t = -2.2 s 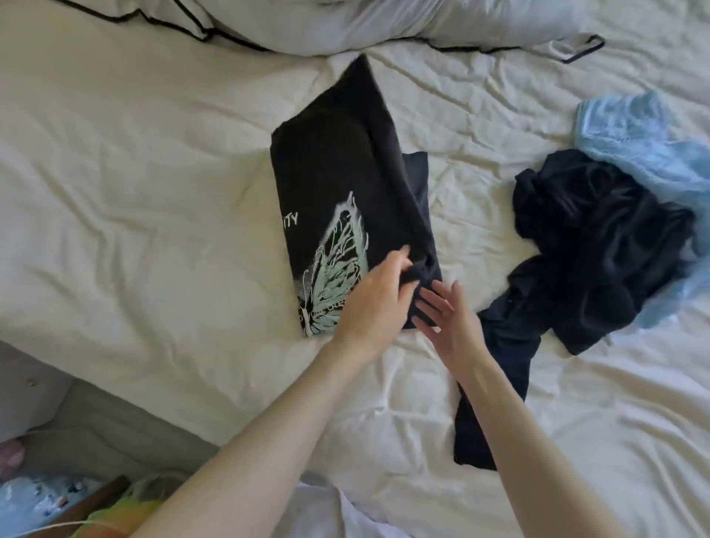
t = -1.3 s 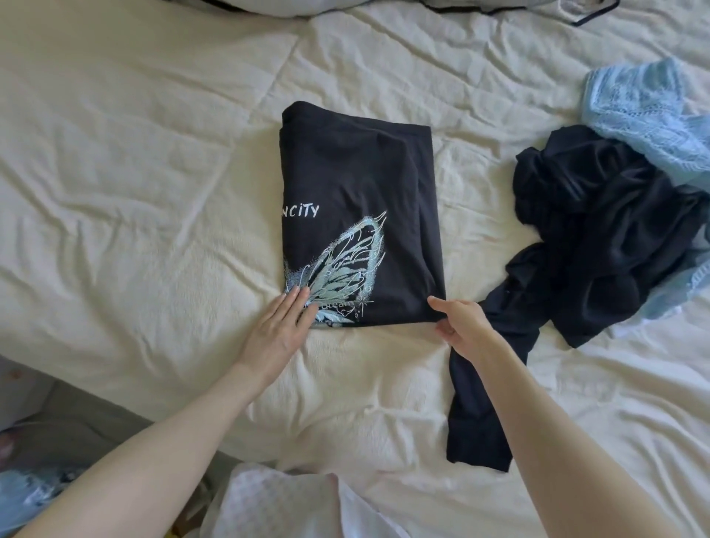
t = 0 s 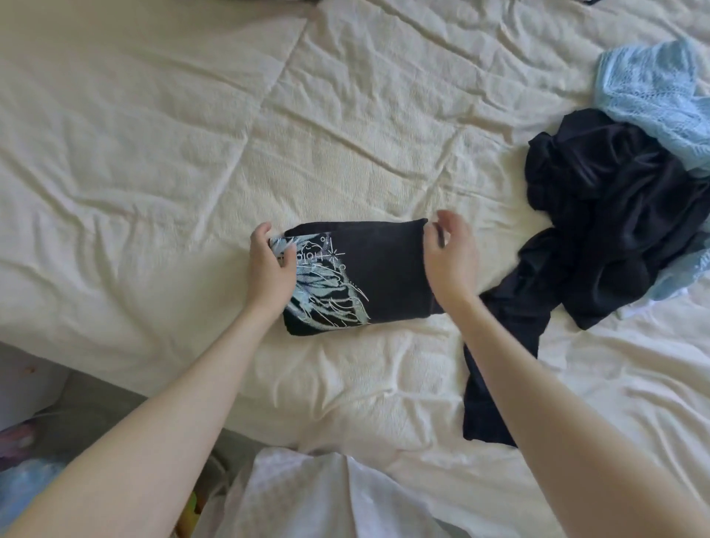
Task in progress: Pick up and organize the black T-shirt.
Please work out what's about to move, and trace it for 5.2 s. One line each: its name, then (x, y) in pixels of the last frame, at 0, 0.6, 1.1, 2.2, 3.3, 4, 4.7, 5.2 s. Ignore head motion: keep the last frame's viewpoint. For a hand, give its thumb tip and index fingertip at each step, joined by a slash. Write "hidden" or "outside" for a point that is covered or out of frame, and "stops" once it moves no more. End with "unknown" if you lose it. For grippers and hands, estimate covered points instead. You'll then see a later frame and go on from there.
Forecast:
black T-shirt with butterfly print: (361, 275) (362, 272) (365, 275) (477, 532) outside outside outside outside
left hand: (290, 243)/(267, 224) (336, 283)/(329, 246) (294, 271)/(293, 273) (402, 522)/(393, 490) outside outside outside outside
right hand: (430, 225)/(436, 213) (379, 283)/(388, 245) (430, 251)/(435, 266) outside outside outside outside outside

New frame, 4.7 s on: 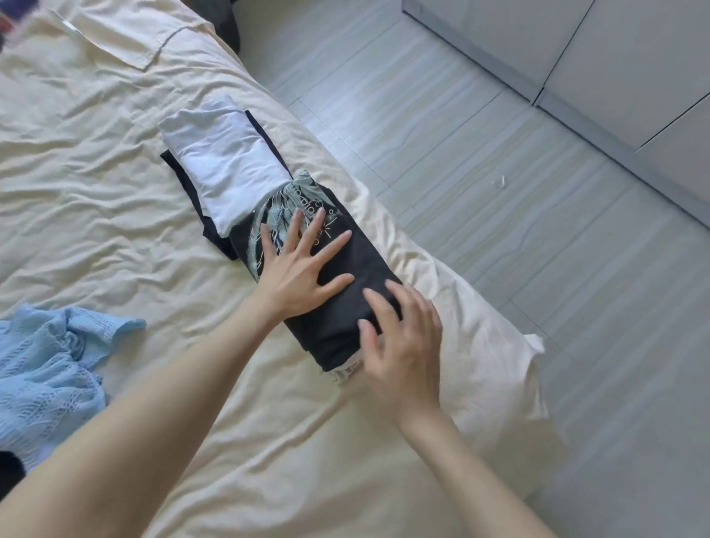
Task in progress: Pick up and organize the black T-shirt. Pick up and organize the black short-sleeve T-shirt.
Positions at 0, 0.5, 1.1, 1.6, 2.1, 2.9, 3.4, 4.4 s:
black T-shirt with MDLILA lettering: (11, 493) (11, 493) (11, 493) (11, 493) (11, 493) outside outside outside
left hand: (351, 274)/(347, 226) (326, 298)/(316, 252) outside outside outside outside unknown
right hand: (367, 316)/(369, 290) (356, 352)/(360, 301) outside outside outside outside unknown

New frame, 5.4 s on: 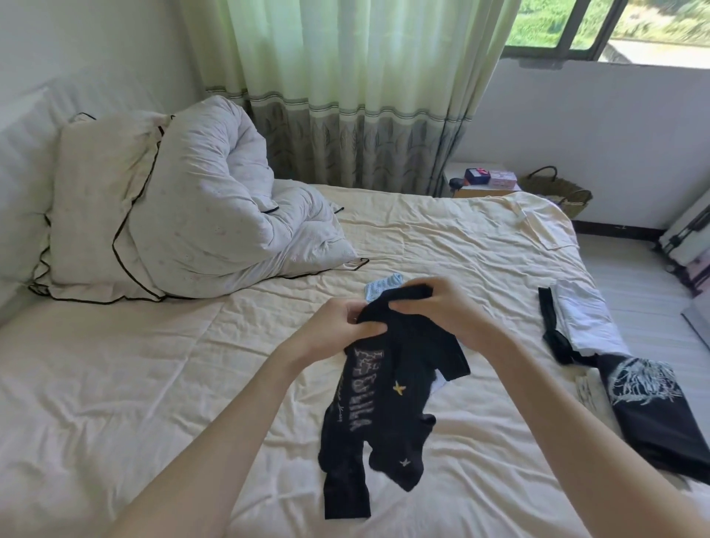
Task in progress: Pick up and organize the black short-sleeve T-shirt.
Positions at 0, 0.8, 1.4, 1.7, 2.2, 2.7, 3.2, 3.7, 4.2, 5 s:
black T-shirt with MDLILA lettering: (388, 383) (359, 351) (368, 373) (325, 354) (259, 387) outside outside (112, 426) (156, 431) (163, 451)
left hand: (382, 325)/(390, 316) (293, 293)/(285, 273) (367, 272)/(375, 273) (291, 248)/(299, 252) (108, 347)/(122, 351) outside outside outside (65, 397)/(51, 392) outside
right hand: (386, 303)/(386, 300) (388, 297)/(388, 304) (388, 346)/(387, 344) (407, 341)/(408, 348) (337, 304)/(347, 315) (251, 395)/(245, 409) (159, 407)/(172, 413) (155, 314)/(167, 316) (190, 335)/(197, 327) (249, 464)/(256, 470)

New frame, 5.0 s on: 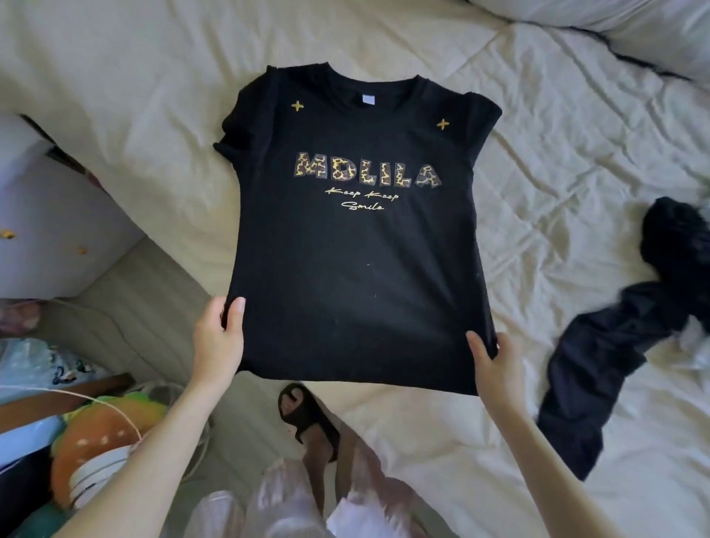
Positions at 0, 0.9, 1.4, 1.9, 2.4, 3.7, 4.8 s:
black T-shirt with MDLILA lettering: (361, 233) (375, 271) (372, 269) (377, 268) (381, 269) (385, 275) (361, 268)
left hand: (239, 297)/(245, 313) (380, 278)/(371, 236) (379, 276)/(369, 235) (348, 201)/(357, 189) (437, 145)/(432, 152) (319, 218)/(322, 193) (228, 186)/(224, 179)
right hand: (472, 329)/(474, 341) (481, 212)/(460, 231) (525, 188)/(493, 224) (436, 257)/(432, 256) (451, 227)/(457, 221) (394, 275)/(399, 243) (266, 249)/(262, 209)

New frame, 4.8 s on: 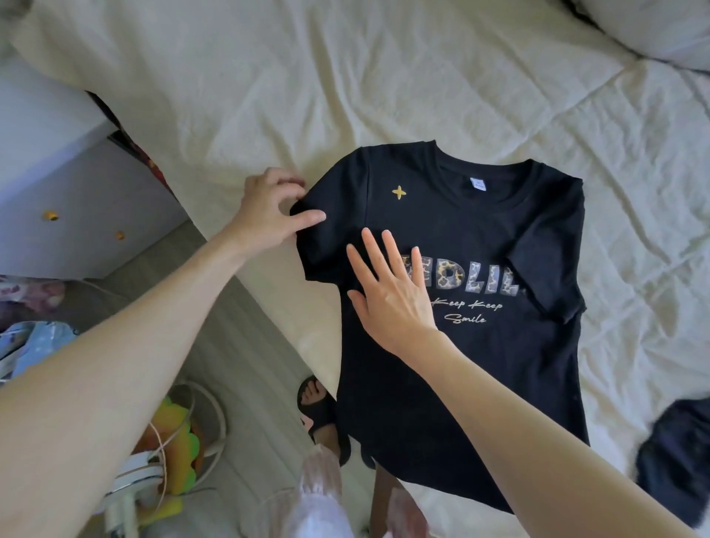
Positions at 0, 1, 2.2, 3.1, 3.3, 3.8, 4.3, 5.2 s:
black T-shirt with MDLILA lettering: (455, 322) (465, 327) (458, 311) (453, 338) (459, 357) (492, 408) (508, 336) (450, 288)
left hand: (319, 210)/(313, 200) (384, 242)/(392, 234) (360, 399)/(360, 387) (321, 502)/(330, 496) (316, 535)/(325, 530) outside/(338, 533) (358, 301)/(364, 304) (371, 335)/(360, 347)
right hand: (351, 285)/(352, 240) (461, 289)/(458, 275) (436, 396)/(443, 362) (579, 508)/(580, 513) (595, 536)/outside outside (690, 335)/(689, 346) (581, 359)/(571, 367)

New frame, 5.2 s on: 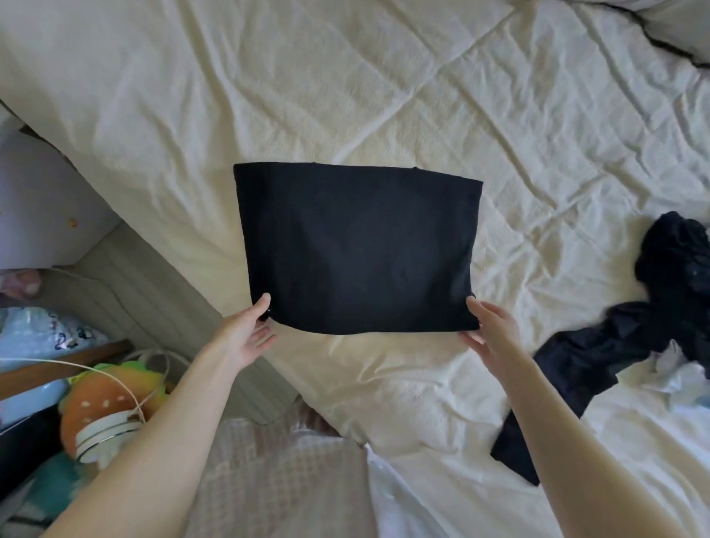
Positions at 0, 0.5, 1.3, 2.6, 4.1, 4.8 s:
black T-shirt with MDLILA lettering: (359, 247) (359, 250) (421, 251) (425, 251) (414, 296) (414, 298)
left hand: (272, 295)/(272, 308) (259, 301)/(259, 304) (470, 305)/(467, 286) (358, 325)/(379, 305) (397, 312)/(396, 271) (363, 279)/(363, 291)
right hand: (465, 302)/(459, 310) (467, 291)/(474, 280) (501, 279)/(478, 283) (465, 304)/(462, 311) (428, 303)/(434, 268) (468, 280)/(460, 289)

